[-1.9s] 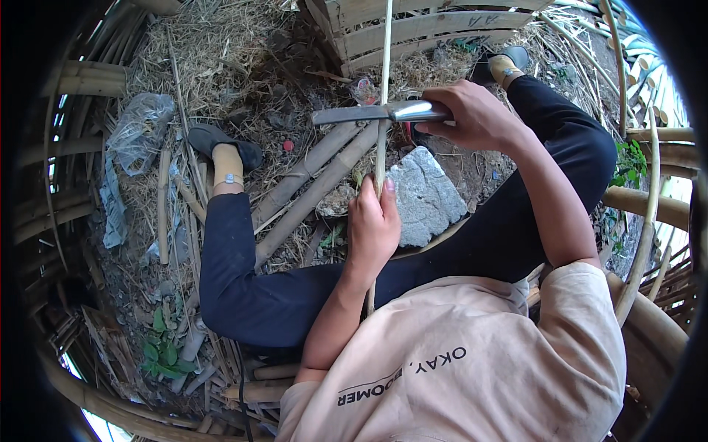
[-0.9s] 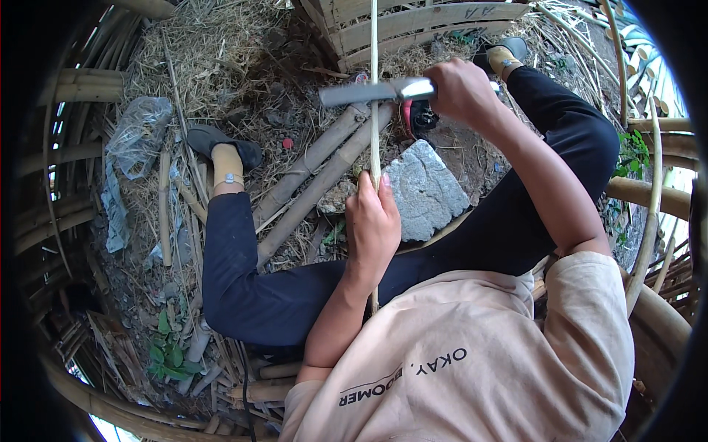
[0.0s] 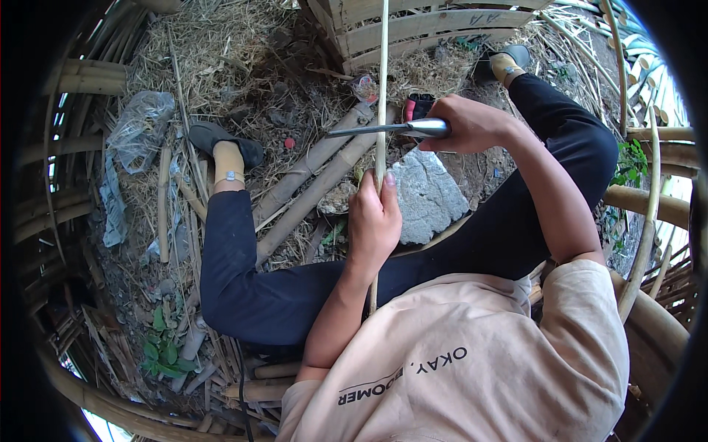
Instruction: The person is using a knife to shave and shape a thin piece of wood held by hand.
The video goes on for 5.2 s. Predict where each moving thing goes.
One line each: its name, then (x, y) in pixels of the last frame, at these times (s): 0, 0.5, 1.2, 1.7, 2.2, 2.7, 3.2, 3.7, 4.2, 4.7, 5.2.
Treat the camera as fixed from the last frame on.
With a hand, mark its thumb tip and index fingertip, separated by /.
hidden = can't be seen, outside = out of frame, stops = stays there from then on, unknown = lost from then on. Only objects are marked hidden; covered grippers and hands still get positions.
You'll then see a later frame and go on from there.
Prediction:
knife with metal handle: (405, 127) (408, 111) (404, 108) (433, 100) (412, 101) (399, 115) (386, 140) (427, 55) (388, 143) (391, 121) (392, 108)
thin pale wooden stick: (381, 149) (381, 148) (380, 149) (380, 150) (379, 149) (363, 146) (361, 147) (360, 146) (365, 147) (363, 148) (350, 148)
left hand: (391, 174)/(387, 185) (390, 174)/(388, 187) (390, 174)/(387, 188) (391, 173)/(388, 190) (390, 172)/(389, 189) (373, 169)/(377, 186) (372, 171)/(372, 183) (374, 167)/(374, 183) (375, 169)/(375, 180) (374, 171)/(371, 185) (363, 169)/(362, 184)
right hand: (426, 152)/(437, 137) (429, 145)/(448, 145) (429, 145)/(443, 133) (454, 136)/(448, 102) (446, 126)/(443, 105) (424, 127)/(430, 116) (423, 145)/(424, 135) (433, 82)/(445, 82) (420, 150)/(422, 145) (426, 125)/(423, 114) (410, 126)/(412, 116)

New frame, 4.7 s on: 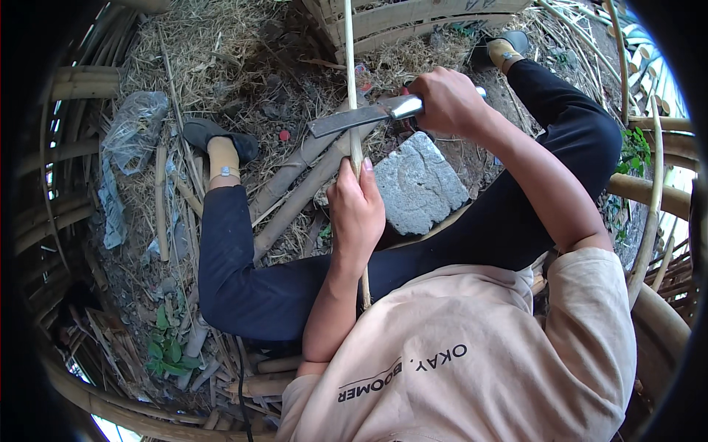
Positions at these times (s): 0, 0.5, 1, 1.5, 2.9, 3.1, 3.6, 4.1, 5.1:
knife with metal handle: (385, 109) (385, 96) (379, 111) (382, 117) (399, 96) (396, 89) (454, 23) (401, 77) (401, 79)
thin pale wooden stick: (355, 138) (342, 139) (356, 139) (368, 140) (359, 138) (363, 139) (370, 135) (369, 136) (375, 140)
left hand: (367, 162)/(365, 176) (356, 160)/(356, 176) (368, 164)/(366, 179) (379, 165)/(377, 180) (370, 168)/(371, 180) (374, 169)/(372, 182) (379, 170)/(378, 188) (378, 165)/(379, 185) (385, 168)/(383, 184)
right hand: (421, 113)/(418, 102) (404, 114)/(406, 104) (414, 104)/(414, 99) (413, 122)/(417, 115) (432, 102)/(427, 93) (428, 95)/(430, 89) (461, 47)/(456, 37) (433, 84)/(433, 77) (434, 84)/(435, 79)

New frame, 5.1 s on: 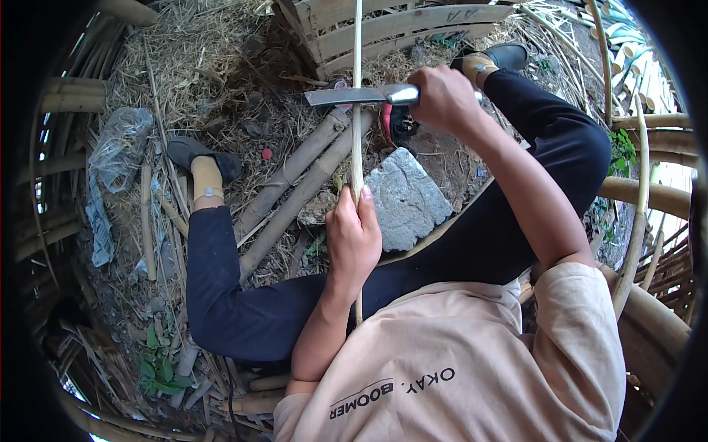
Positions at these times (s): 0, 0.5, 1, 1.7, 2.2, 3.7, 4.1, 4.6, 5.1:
knife with metal handle: (383, 95) (406, 72) (382, 93) (378, 130) (396, 104) (388, 112) (414, 40) (354, 142) (382, 97)
thin pale wooden stick: (356, 159) (365, 158) (358, 155) (360, 160) (354, 159) (356, 157) (342, 157) (334, 146) (346, 150)
left hand: (367, 188)/(366, 203) (373, 188)/(371, 205) (366, 181)/(375, 194) (377, 195)/(371, 196) (363, 198)/(366, 190) (364, 186)/(356, 192) (351, 185)/(345, 188) (344, 176)/(351, 183) (355, 180)/(354, 193)
right hand: (415, 100)/(417, 94) (421, 83)/(431, 81) (404, 112)/(408, 104) (395, 162)/(410, 156) (418, 131)/(428, 117) (417, 120)/(417, 112) (431, 62)/(444, 62) (375, 158)/(392, 150) (412, 102)/(411, 93)

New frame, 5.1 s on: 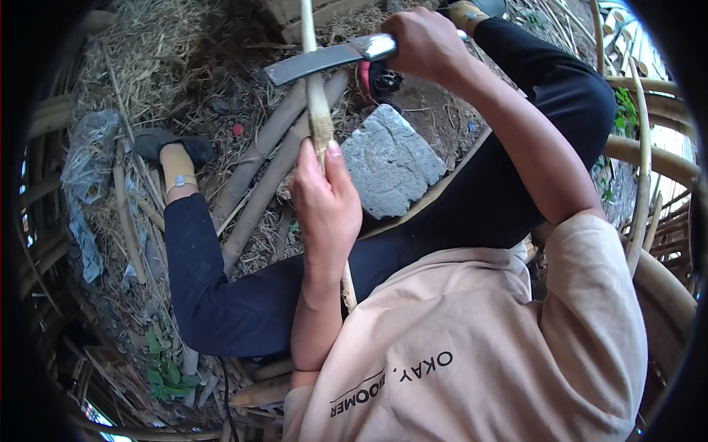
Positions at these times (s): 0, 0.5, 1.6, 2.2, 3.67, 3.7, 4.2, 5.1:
knife with metal handle: (356, 50) (372, 47) (321, 107) (353, 122) (339, 116) (338, 117) (398, 7) (373, 31)
thin pale wooden stick: (319, 110) (309, 110) (307, 111) (310, 118) (313, 116) (314, 117) (318, 113) (307, 119)
left hand: (333, 143)/(333, 158) (325, 143)/(331, 152) (326, 150)/(334, 156) (329, 155)/(313, 141) (332, 154)/(328, 160) stops
right hand: (392, 52)/(390, 43) (383, 58)/(396, 56) (350, 131)/(373, 121) (394, 121)/(400, 112) (383, 111)/(378, 107) (383, 109)/(378, 105) (418, 23)/(421, 20) (405, 48)/(410, 42)

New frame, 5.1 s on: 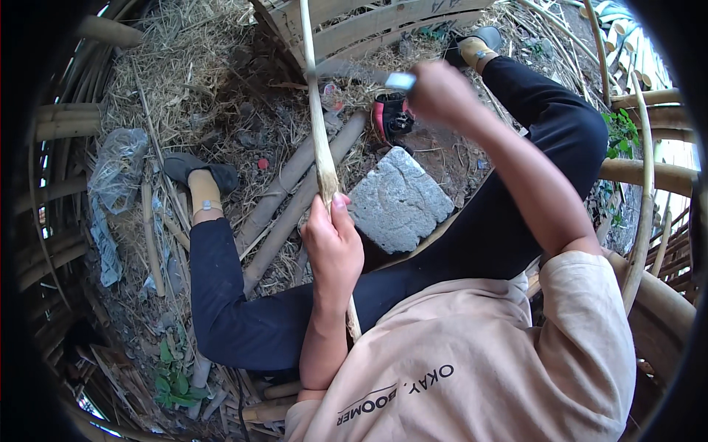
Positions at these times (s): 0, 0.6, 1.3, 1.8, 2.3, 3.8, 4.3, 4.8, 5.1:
knife with metal handle: (385, 78) (357, 159) (396, 78) (361, 148) (385, 97) (390, 82) (357, 154) (355, 158) (355, 152)
thin pale wooden stick: (325, 164) (329, 159) (316, 158) (329, 157) (314, 158) (297, 162) (331, 161) stops
left hand: (338, 194)/(344, 202) (342, 191)/(351, 199) (329, 188)/(340, 200) (340, 188)/(350, 199) (326, 186)/(337, 198) (315, 188)/(327, 200) (347, 191)/(349, 195) (352, 189)/(351, 187) (346, 195)/(340, 192)
right hand: (413, 94)/(418, 88) (388, 161)/(392, 154) (398, 90)/(407, 89) (395, 143)/(396, 135) (391, 111)/(395, 105) (380, 99)/(397, 98) (375, 161)/(387, 151) (387, 158)/(387, 151) (391, 149)/(390, 142)

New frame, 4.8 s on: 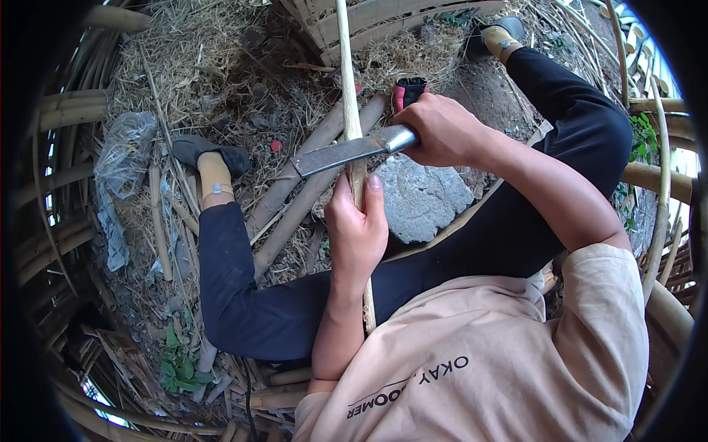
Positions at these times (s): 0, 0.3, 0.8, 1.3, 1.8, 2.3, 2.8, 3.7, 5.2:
knife with metal handle: (376, 143) (376, 136) (419, 69) (383, 143) (402, 47) (374, 137) (405, 52) (374, 140) (376, 123)
thin pale wooden stick: (354, 147) (352, 149) (329, 148) (345, 152) (343, 151) (345, 147) (345, 149) hidden (337, 146)
left hand: (374, 175)/(371, 173) (367, 181)/(360, 178) (346, 180)/(345, 192) (360, 190)/(344, 180) (356, 185)/(348, 183) stops
right hand: (410, 145)/(410, 137) (414, 135)/(413, 128) (417, 85)/(428, 82) (417, 148)/(417, 140) (432, 68)/(433, 61) (404, 141)/(409, 133) (437, 64)/(437, 61) (399, 149)/(411, 136) (400, 122)/(399, 116)

